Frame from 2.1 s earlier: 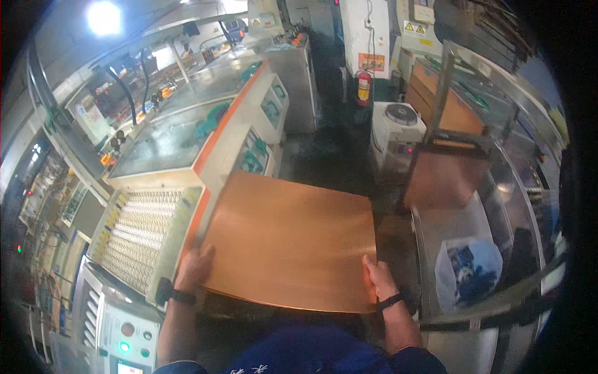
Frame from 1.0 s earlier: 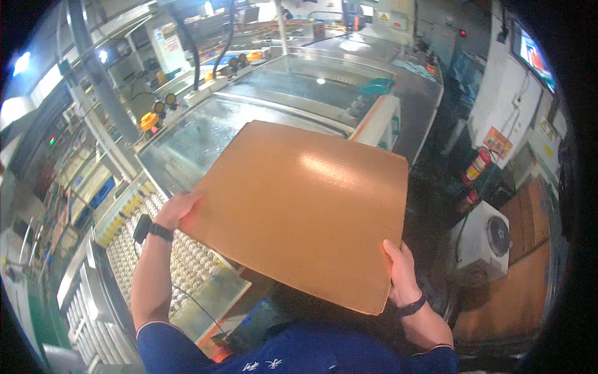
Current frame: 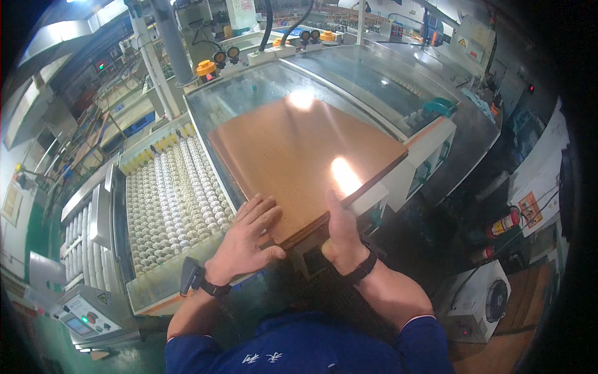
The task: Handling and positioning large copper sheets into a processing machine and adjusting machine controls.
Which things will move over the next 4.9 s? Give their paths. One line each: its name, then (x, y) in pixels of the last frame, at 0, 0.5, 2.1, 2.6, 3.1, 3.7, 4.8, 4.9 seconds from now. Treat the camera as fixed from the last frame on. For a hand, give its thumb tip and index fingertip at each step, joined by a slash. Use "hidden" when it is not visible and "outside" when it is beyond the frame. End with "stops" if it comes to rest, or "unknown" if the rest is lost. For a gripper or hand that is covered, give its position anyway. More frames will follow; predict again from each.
copper sheet: hidden hidden (230, 180) (165, 193) (186, 190) (185, 187) (192, 176) (192, 176)
left hand: (288, 258)/(275, 209) (288, 243)/(271, 209) (155, 233)/(160, 225) (129, 240)/(131, 237) (159, 239)/(159, 239) (166, 230)/(164, 235) (240, 229)/(231, 199) (231, 226)/(223, 198)
right hand: (332, 189)/(319, 192) (405, 139)/(411, 143) (371, 148)/(382, 151) (375, 144)/(384, 146) (381, 146)/(389, 146) (379, 144)/(386, 143) (369, 159)/(373, 165) (357, 150)/(367, 158)

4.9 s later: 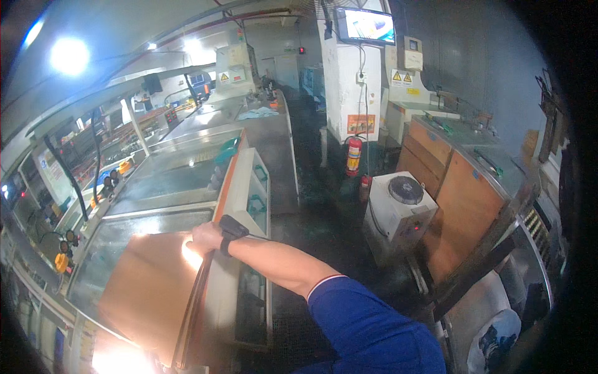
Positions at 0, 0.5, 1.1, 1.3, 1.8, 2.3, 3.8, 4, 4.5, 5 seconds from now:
copper sheet: (149, 290) (149, 290) (149, 290) (149, 290) (156, 294) (150, 304) (142, 309) (132, 340) outside outside
left hand: (171, 364)/(148, 351) (166, 362)/(147, 344) (158, 350)/(150, 336) (162, 355)/(153, 341) (165, 358)/(155, 344) outside/(134, 368) outside outside unknown
right hand: (191, 244)/(203, 243) (187, 240)/(199, 240) (198, 238)/(204, 235) (192, 240)/(199, 236) (191, 247)/(202, 245) (191, 237)/(205, 231) (193, 234)/(206, 227) stops

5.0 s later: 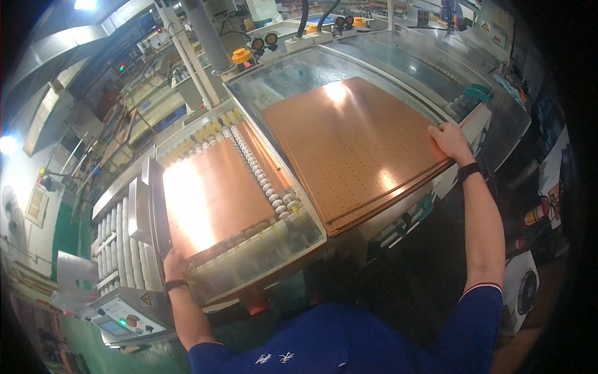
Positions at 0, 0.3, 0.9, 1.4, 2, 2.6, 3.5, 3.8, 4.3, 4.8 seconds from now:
copper sheet: (215, 198) (215, 196) (227, 193) (233, 189) (237, 185) stops
copper sheet: (351, 145) (351, 145) (351, 145) (351, 145) (351, 145) (351, 145) (336, 153) (347, 156) (352, 156) (348, 152)
left hand: (181, 253)/(181, 246) (178, 255)/(179, 249) (231, 243)/(217, 234) (240, 237)/(227, 231) (286, 207)/(273, 183) (305, 209)/(310, 187) (307, 241)/(284, 213) (302, 238)/(290, 211) (293, 234)/(276, 211) (297, 235)/(283, 209)
right hand: (433, 129)/(440, 137) (428, 127)/(436, 134) (429, 127)/(438, 134) (432, 128)/(440, 134) (432, 126)/(439, 131) (436, 125)/(440, 125) (423, 124)/(431, 138) (432, 128)/(438, 139) (442, 117)/(443, 127) (443, 127)/(438, 132)

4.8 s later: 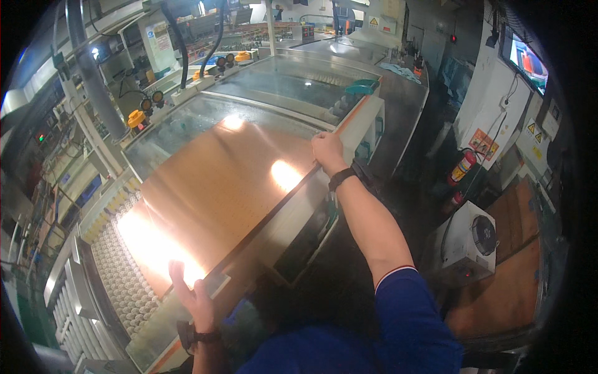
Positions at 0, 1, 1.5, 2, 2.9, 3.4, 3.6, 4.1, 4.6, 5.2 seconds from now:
copper sheet: (222, 194) (224, 194) (219, 194) (218, 196) (219, 191) (211, 193) (195, 201) (119, 243) (132, 251) (135, 251)
left hand: (195, 280)/(178, 261) (203, 280)/(183, 260) (210, 274)/(186, 258) (211, 271)/(183, 256) (163, 271)/(165, 269) (154, 272)/(156, 270) (142, 277)/(138, 272) (104, 304)/(103, 304) (121, 308)/(119, 305) (123, 286)/(121, 283)
right hand: (315, 138)/(313, 143) (297, 140)/(308, 141) (299, 139)/(312, 141) (303, 138)/(314, 141) (295, 137)/(307, 153) (297, 141)/(307, 149) (296, 140)/(308, 144) (301, 138)/(312, 143) stops

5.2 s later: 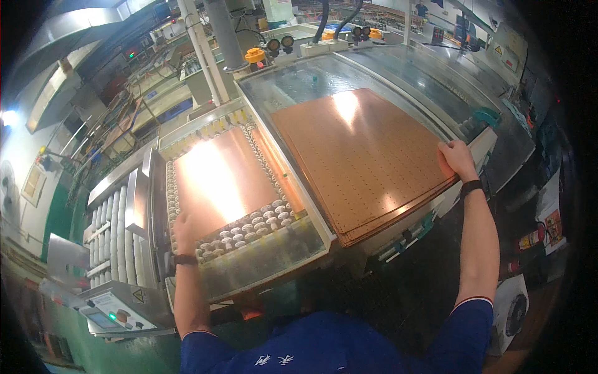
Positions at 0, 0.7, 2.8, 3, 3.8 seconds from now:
copper sheet: (221, 184) (253, 199) stops
copper sheet: (360, 156) (352, 155) (360, 179) stops
left hand: (193, 215)/(191, 211) (303, 210)/(298, 193) unknown
right hand: (441, 144)/(447, 154) (425, 149)/(432, 153) unknown

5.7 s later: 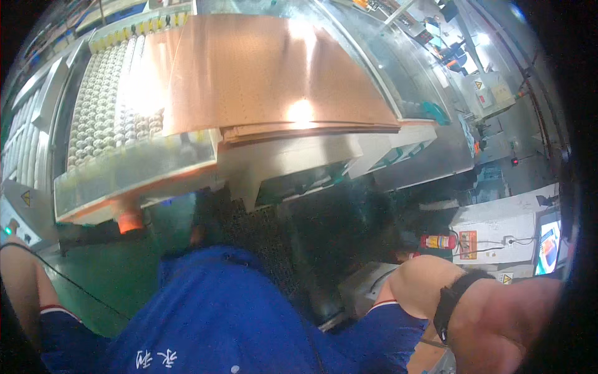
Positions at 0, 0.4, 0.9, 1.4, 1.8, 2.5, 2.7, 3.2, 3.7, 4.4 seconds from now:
copper sheet: (271, 77) (271, 77) (271, 77) (271, 77) (271, 77) (271, 77) (271, 77) (271, 77) (239, 58) (131, 95)

